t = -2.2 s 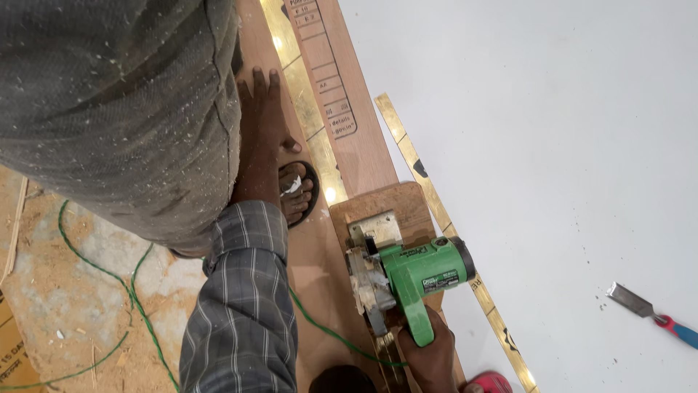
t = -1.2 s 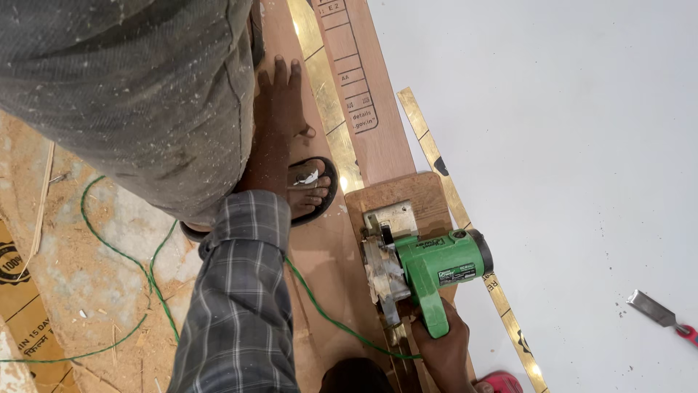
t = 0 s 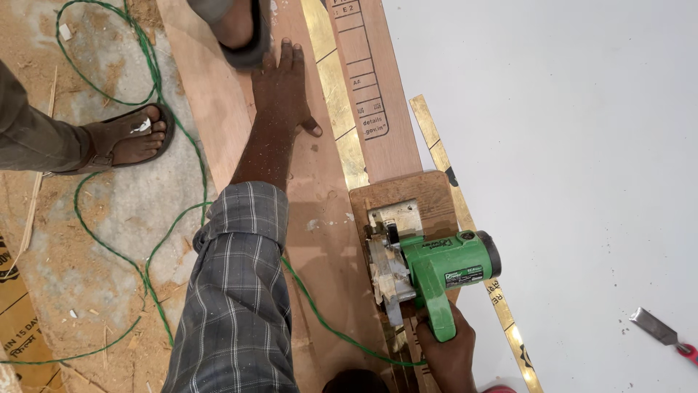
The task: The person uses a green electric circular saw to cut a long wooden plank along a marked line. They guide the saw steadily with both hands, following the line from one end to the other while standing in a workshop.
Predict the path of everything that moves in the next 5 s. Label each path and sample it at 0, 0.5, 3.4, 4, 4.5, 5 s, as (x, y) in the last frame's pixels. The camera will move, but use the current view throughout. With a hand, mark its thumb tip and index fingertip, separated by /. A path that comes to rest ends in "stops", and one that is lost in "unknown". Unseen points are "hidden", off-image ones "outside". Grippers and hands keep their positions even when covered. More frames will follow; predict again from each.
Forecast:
green electric circular saw: (425, 260) (425, 255) (417, 224) (415, 217) (416, 215) (415, 210)
left hand: (314, 138)/(294, 45) (303, 108)/(294, 41) unknown
right hand: (421, 323)/(424, 311) (420, 318)/(423, 305) (416, 283)/(416, 274) (414, 275)/(412, 266) (400, 265)/(410, 257) (401, 257)/(411, 253)

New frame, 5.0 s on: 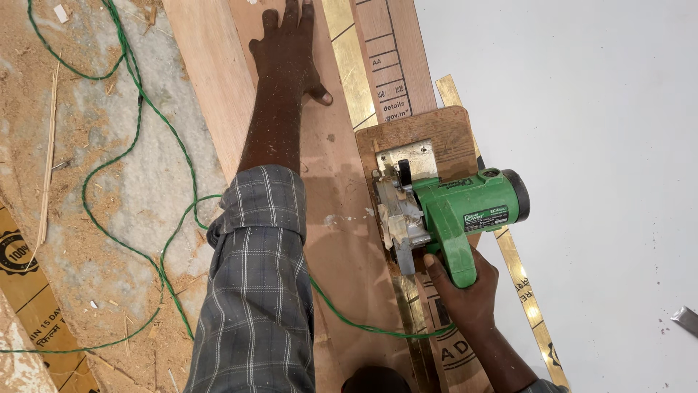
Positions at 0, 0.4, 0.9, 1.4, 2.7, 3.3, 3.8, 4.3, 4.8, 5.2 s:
green electric circular saw: (443, 207) (442, 202) (439, 194) (439, 186) (431, 161) (429, 151) (425, 144) (422, 136) (421, 126) (419, 120)
left hand: (326, 103)/(305, 2) (326, 103)/(305, 1) (325, 103)/outside (306, 50)/outside (313, 72)/outside stops
right hand: (427, 259)/(438, 255) (431, 253)/(436, 248) (430, 246)/(435, 240) (428, 237)/(433, 231) (424, 218)/(429, 209) (420, 206)/(425, 198) (417, 197)/(422, 190) (414, 189)/(420, 182) (412, 180)/(418, 173) (411, 173)/(416, 168)

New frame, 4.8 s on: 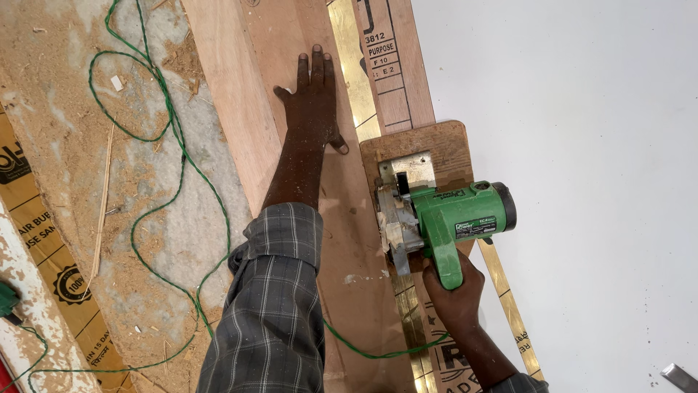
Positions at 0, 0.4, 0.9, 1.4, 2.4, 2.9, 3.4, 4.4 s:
green electric circular saw: (435, 215) (434, 210) (433, 203) (433, 195) (428, 179) (427, 169) (426, 161) (421, 145)
left hand: (345, 151)/(323, 55) (342, 152)/(324, 55) (341, 154)/(324, 57) (339, 151)/(325, 57) (339, 154)/(324, 55) (341, 151)/(325, 55) (330, 108)/(326, 56) (333, 103)/(324, 55)
right hand: (426, 263)/(432, 255) (425, 258)/(430, 251) (425, 250)/(430, 241) (422, 242)/(429, 231) (419, 230)/(425, 221) (418, 218)/(425, 209) (416, 209)/(422, 203) (413, 191)/(418, 186)

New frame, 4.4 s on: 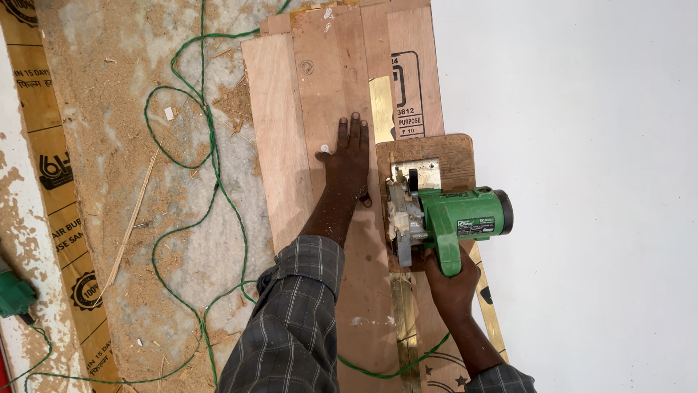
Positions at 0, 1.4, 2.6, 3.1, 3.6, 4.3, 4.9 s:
green electric circular saw: (440, 213) (440, 193) (437, 178) (437, 171) (437, 162) (436, 151) (433, 141)
left hand: (363, 161)/(362, 122) (360, 165)/(363, 115) (366, 186)/(363, 117) (366, 198)/(362, 123) stops
right hand: (429, 252)/(433, 248) (427, 231)/(434, 229) (426, 215)/(431, 217) (425, 206)/(432, 206) (425, 199)/(430, 200) (423, 185)/(428, 187) (422, 175)/(426, 178)

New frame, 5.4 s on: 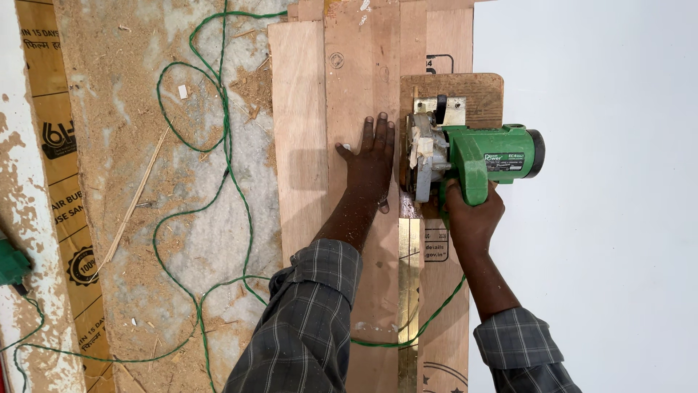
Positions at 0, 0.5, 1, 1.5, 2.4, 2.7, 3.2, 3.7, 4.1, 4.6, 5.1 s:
green electric circular saw: (467, 151) (463, 144) (458, 135) (445, 129) (428, 119) (432, 116) (438, 113) (437, 111) (440, 106) (440, 101) (443, 97)
left hand: (382, 210)/(390, 124) (382, 197)/(389, 126) (384, 159)/(390, 123) (387, 162)/(391, 123) (387, 168)/(388, 120) (390, 165)/(390, 118) (392, 173)/(391, 122) stops
right hand: (451, 184)/(453, 187) (452, 175)/(456, 175) (452, 165)/(454, 167) (453, 155)/(453, 152) (447, 138)/(449, 134) (450, 133)/(451, 127) (454, 130)/(458, 124) (456, 129)/(457, 121) (458, 123)/(460, 115) (459, 117)/(463, 109) (463, 113)/(464, 104)

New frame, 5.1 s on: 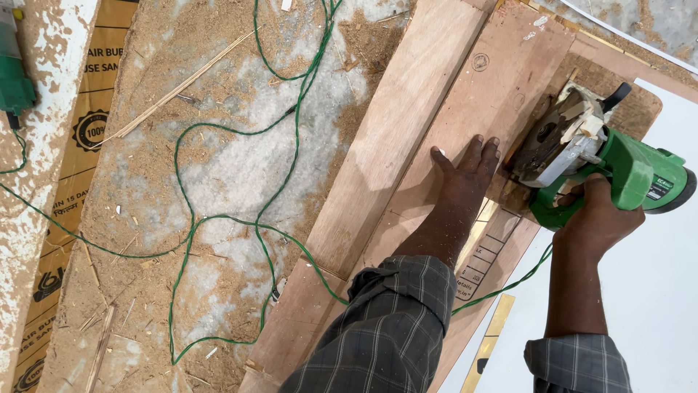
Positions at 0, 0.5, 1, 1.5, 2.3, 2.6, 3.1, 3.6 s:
green electric circular saw: (595, 155) (598, 153) (602, 143) (676, 151) (624, 391) (615, 386) (599, 380) (599, 380)
left hand: (466, 198)/(497, 150) (469, 198)/(498, 151) (461, 195)/(496, 151) (460, 183)/(494, 145) (443, 176)/(482, 141) (421, 243)/(443, 206) (375, 373)/(392, 349) (384, 354)/(385, 341)
right hand: (592, 178)/(598, 169) (596, 177)/(606, 163) (602, 164)/(607, 155) outside outside outside outside outside

